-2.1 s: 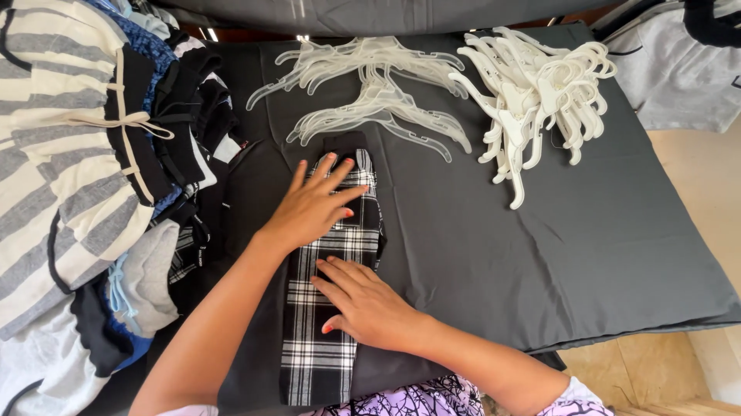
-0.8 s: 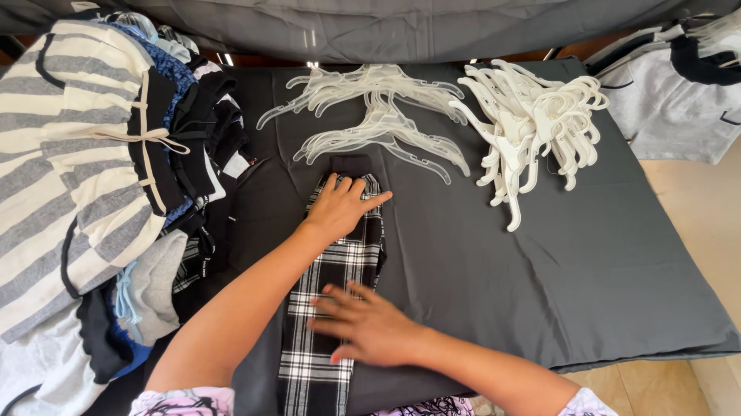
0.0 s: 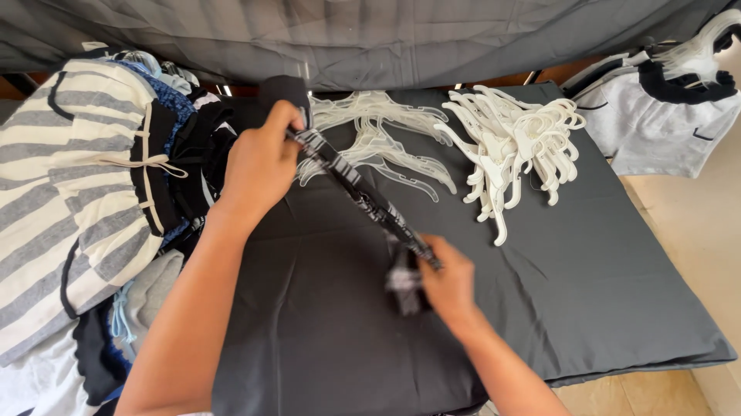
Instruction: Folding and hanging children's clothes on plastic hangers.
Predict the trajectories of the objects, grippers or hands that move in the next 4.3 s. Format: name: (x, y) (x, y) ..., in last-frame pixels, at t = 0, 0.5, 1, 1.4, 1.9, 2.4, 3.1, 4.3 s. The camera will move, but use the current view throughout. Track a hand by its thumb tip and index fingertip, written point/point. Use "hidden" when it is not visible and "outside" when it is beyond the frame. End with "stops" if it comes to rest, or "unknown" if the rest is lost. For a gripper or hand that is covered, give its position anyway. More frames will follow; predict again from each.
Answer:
black and white plaid pants: (361, 194) (387, 257) (383, 257) (383, 257) (383, 257) (385, 268) (358, 274) (360, 259)
left hand: (295, 147)/(296, 131) (293, 240)/(297, 222) (350, 261)/(348, 228) (341, 254)/(327, 224) (345, 258)/(346, 226) (361, 268)/(353, 251) (388, 281)/(381, 269) (326, 251)/(325, 228)
right hand: (416, 258)/(416, 241) (432, 282)/(427, 266) (389, 274)/(384, 241) (426, 277)/(433, 246) (397, 283)/(393, 249) (427, 289)/(431, 268) (405, 243)/(405, 234) (392, 237)/(396, 211)

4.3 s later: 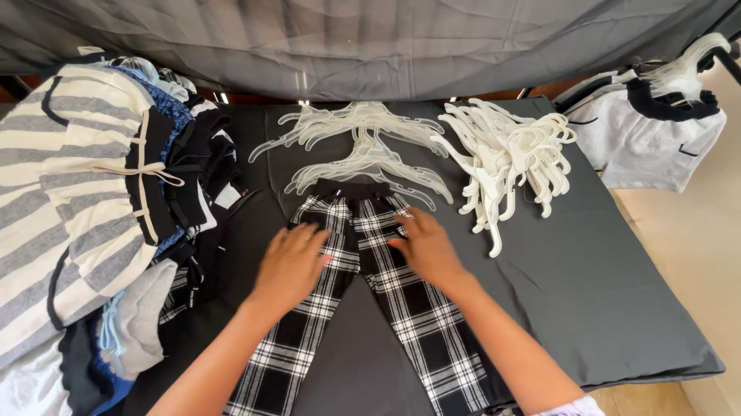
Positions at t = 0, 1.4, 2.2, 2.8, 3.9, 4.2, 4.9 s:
white plastic hanger: (487, 185) (487, 185) (487, 185) (484, 184) (468, 172) (443, 190) (477, 171)
left hand: (328, 255)/(327, 232) (342, 294)/(334, 259) (328, 227)/(326, 194) (345, 234)/(330, 215) (345, 221)/(333, 219) (344, 221)/(341, 217) (351, 228)/(358, 232)
right hand: (392, 242)/(397, 216) (376, 286)/(378, 249) (465, 215)/(477, 200) (478, 218)/(487, 197) (463, 204)/(485, 181) (447, 186)/(449, 184) (479, 185)/(475, 184)

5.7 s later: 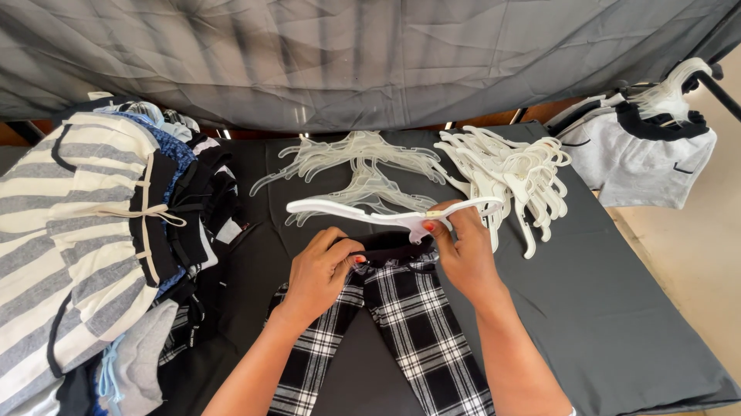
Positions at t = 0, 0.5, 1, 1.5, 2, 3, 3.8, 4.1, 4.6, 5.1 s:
black and white plaid pants: (373, 298) (373, 298) (372, 302) (381, 310) (377, 314) (372, 305) (371, 299) (371, 299) (370, 310) (403, 291)
white plastic hanger: (415, 221) (410, 230) (390, 254) (415, 230) (399, 243) (387, 233) (379, 224) (373, 221) (390, 233) (473, 211)
left hand: (361, 252)/(363, 257) (359, 254)/(352, 250) (354, 264)/(347, 261) (335, 291)/(330, 266) (303, 253)/(279, 284) (322, 252)/(327, 245) (329, 284)/(338, 247) (327, 268)/(333, 245) (337, 283)/(346, 263) (317, 297)/(337, 244)
right hand: (426, 220)/(426, 217) (426, 233)/(428, 231) (408, 248)/(405, 248) (435, 235)/(434, 228) (415, 248)/(419, 241) (393, 243)/(392, 237) (427, 247)/(427, 233) (408, 236)/(417, 217) (407, 226)/(408, 207) (510, 187)/(497, 196)

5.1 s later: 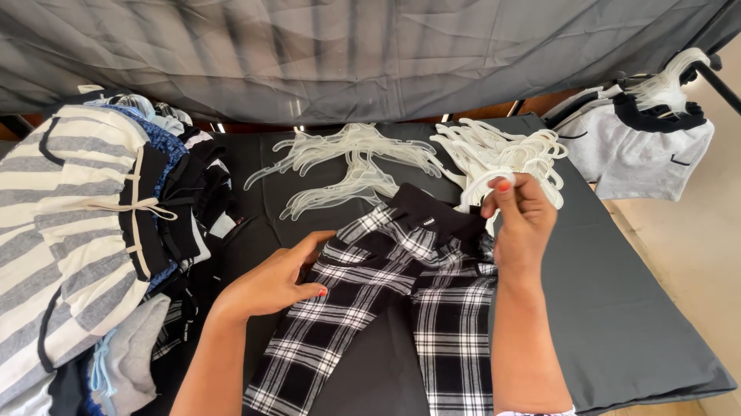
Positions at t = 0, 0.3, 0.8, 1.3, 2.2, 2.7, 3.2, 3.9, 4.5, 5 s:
black and white plaid pants: (399, 283) (404, 277) (382, 298) (364, 247) (361, 275) (366, 275) (362, 277) (351, 281) (346, 253) (352, 244)
white plastic hanger: (469, 202) (471, 206) (412, 243) (339, 184) (373, 208) (381, 211) (380, 217) (367, 223) (361, 185) (344, 163)
left hand: (314, 290)/(334, 237) (327, 289)/(334, 239) (360, 285)/(361, 263) (299, 241)/(303, 230) (308, 245)/(315, 226) (297, 242)/(300, 221) (316, 260)/(316, 247) (303, 254)/(301, 233) (280, 234)/(274, 221) (271, 223)/(262, 208)
right hand: (506, 177)/(493, 186) (522, 176)/(507, 182) (437, 207)/(427, 205) (451, 244)/(448, 184) (428, 236)/(422, 224) (442, 235)/(431, 229) (433, 245)/(426, 231) (397, 248)/(394, 228) (431, 232)/(429, 194) (463, 197)/(468, 196)

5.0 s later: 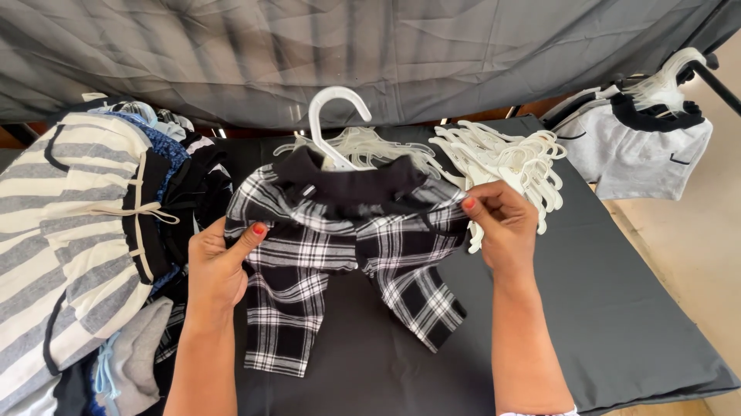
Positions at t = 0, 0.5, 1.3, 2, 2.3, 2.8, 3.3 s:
black and white plaid pants: (351, 245) (361, 242) (359, 237) (372, 203) (383, 221) (374, 258) (400, 218)
white plastic hanger: (343, 165) (348, 151) (360, 136) (407, 146) (380, 147) (379, 192) (458, 134)
left hand: (270, 224)/(262, 210) (286, 229)/(281, 215) (268, 213)/(274, 233) (397, 289)/(403, 249) (313, 226)/(301, 195) (309, 232)/(294, 224) (308, 243)/(299, 222)
right hand: (460, 198)/(466, 197) (459, 199)/(460, 196) (464, 183)/(473, 164) (400, 223)/(395, 223) (438, 212)/(432, 222) (452, 228)/(454, 238) (515, 205)/(509, 199)

